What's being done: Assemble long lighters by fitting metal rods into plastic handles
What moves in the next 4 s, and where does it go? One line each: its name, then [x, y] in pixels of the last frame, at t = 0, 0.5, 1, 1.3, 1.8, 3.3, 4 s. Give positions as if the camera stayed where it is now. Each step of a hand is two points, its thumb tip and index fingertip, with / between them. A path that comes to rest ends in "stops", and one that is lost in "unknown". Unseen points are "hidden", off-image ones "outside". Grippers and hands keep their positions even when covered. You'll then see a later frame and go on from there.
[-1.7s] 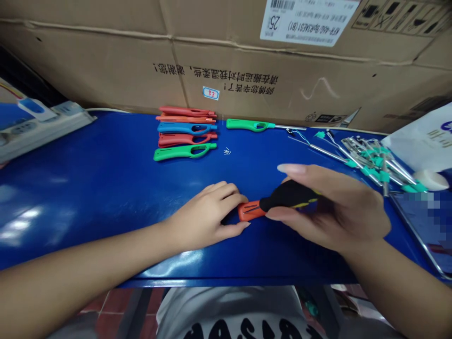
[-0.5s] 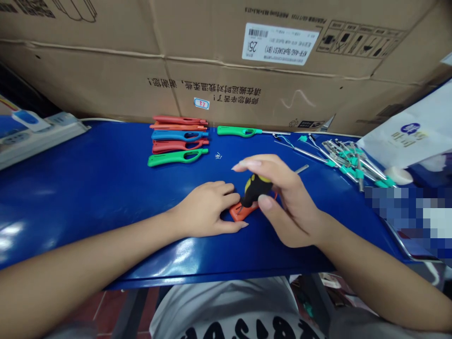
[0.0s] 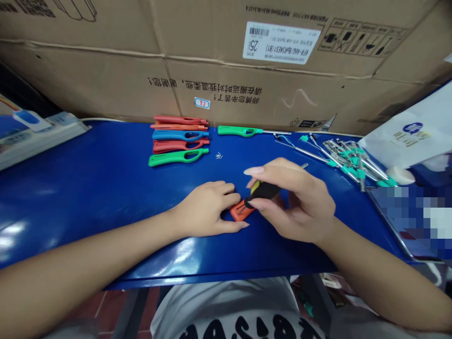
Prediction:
black and yellow screwdriver: [261, 192] [266, 194] [256, 191] [260, 198] [260, 198] [256, 203] [257, 204]
right hand: [256, 205]/[249, 178] [249, 207]/[246, 175] [263, 203]/[240, 173] [258, 215]/[244, 183] [262, 210]/[249, 185] [271, 217]/[240, 197] [258, 218]/[240, 197]

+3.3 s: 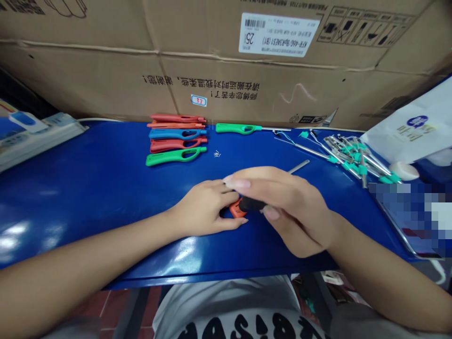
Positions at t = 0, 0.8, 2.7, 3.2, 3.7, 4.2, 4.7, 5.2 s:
black and yellow screwdriver: [250, 202] [253, 203] [253, 211] [254, 206] [246, 210] [322, 127] [305, 149] [321, 161]
orange long lighter: [241, 207] hidden [240, 212] [237, 211] [235, 210] [262, 196] [256, 201] [253, 195]
right hand: [266, 217]/[233, 197] [253, 218]/[235, 197] [259, 213]/[231, 206] [248, 224]/[227, 198] [247, 207]/[216, 196] [313, 118]/[338, 102] [299, 164]/[300, 155] [320, 178]/[311, 168]

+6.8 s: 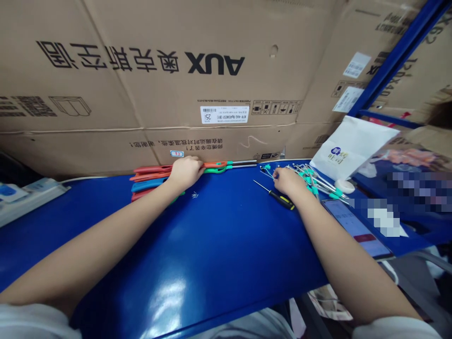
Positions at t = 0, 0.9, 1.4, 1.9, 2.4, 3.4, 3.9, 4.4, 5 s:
green plastic handle half: hidden [161, 201] [162, 200] [151, 213] [209, 242] [212, 227] [227, 254] [224, 256] [216, 244]
green plastic handle half: hidden [161, 204] [162, 203] [151, 216] [209, 246] [211, 222] [209, 225] [209, 222] [212, 223]
right hand: [270, 180]/[273, 175] [251, 204]/[252, 196] [258, 192]/[259, 190] [256, 194]/[258, 197] [227, 245]/[225, 230] [230, 218]/[232, 221] [232, 227]/[235, 235] [235, 238]/[226, 228] [230, 234]/[228, 228]

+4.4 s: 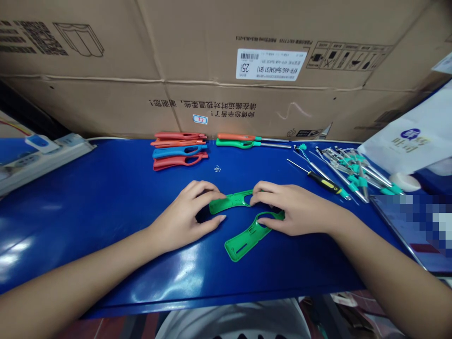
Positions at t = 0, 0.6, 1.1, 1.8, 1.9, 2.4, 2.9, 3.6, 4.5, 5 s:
green plastic handle half: [249, 237] [241, 224] [242, 222] [242, 226] [242, 225] [243, 223] [244, 226] [234, 211] stops
green plastic handle half: [234, 200] [238, 200] [238, 200] [238, 200] [238, 200] [240, 199] [242, 199] [227, 191] stops
metal rod with wires and teal tip: [324, 176] [324, 176] [324, 176] [324, 176] [324, 176] [332, 170] [338, 165] [294, 177] [273, 200] [271, 201]
left hand: [224, 217]/[228, 200] [214, 221]/[231, 208] [217, 215]/[231, 209] [222, 219]/[231, 209] [222, 216]/[231, 210] [218, 215]/[228, 209] [223, 238]/[246, 215] [218, 220]/[228, 207] [218, 209]/[218, 202] [216, 208]/[220, 203]
right hand: [262, 220]/[252, 209] [256, 216]/[253, 208] [260, 215]/[255, 213] [258, 214]/[257, 214] [258, 215]/[257, 214] [305, 166]/[306, 160] [324, 158]/[323, 158] [277, 174]/[279, 179] [262, 205]/[258, 204] [261, 203]/[257, 202]

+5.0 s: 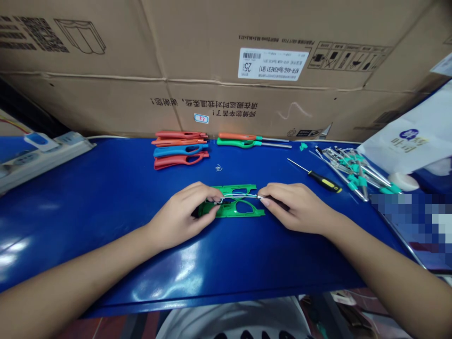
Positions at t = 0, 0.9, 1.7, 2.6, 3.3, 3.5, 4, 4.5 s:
metal rod with wires and teal tip: [274, 199] [278, 203] [279, 200] [279, 200] [279, 212] stops
left hand: [218, 206]/[222, 202] [219, 205]/[228, 200] [223, 209]/[229, 205] [224, 215]/[229, 208] [224, 212]/[231, 206] [223, 213]/[232, 205] [224, 214]/[230, 207] [224, 215]/[230, 209]
right hand: [263, 202]/[259, 201] [264, 206]/[259, 206] [265, 204]/[260, 207] [265, 205]/[263, 206] [268, 219]/[266, 222] [267, 218]/[265, 213] [271, 216]/[273, 215] [269, 215]/[273, 217]

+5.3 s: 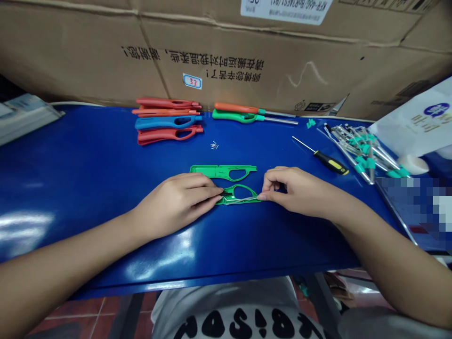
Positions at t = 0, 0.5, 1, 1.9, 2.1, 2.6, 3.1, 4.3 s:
metal rod with wires and teal tip: [275, 194] [275, 196] [272, 196] [270, 197] [269, 197] [278, 202] [279, 204] [274, 205]
left hand: [219, 200]/[226, 196] [222, 200]/[228, 195] [223, 199]/[227, 196] [222, 201]/[227, 198] [224, 202]/[230, 198] [229, 214]/[237, 199] [229, 214]/[237, 201] [222, 209]/[230, 197]
right hand: [257, 195]/[267, 199] [257, 200]/[247, 198] [249, 209]/[250, 208] [248, 203]/[247, 204] [243, 201]/[242, 193] [246, 200]/[235, 199] [256, 200]/[235, 197] [259, 211]/[255, 213]

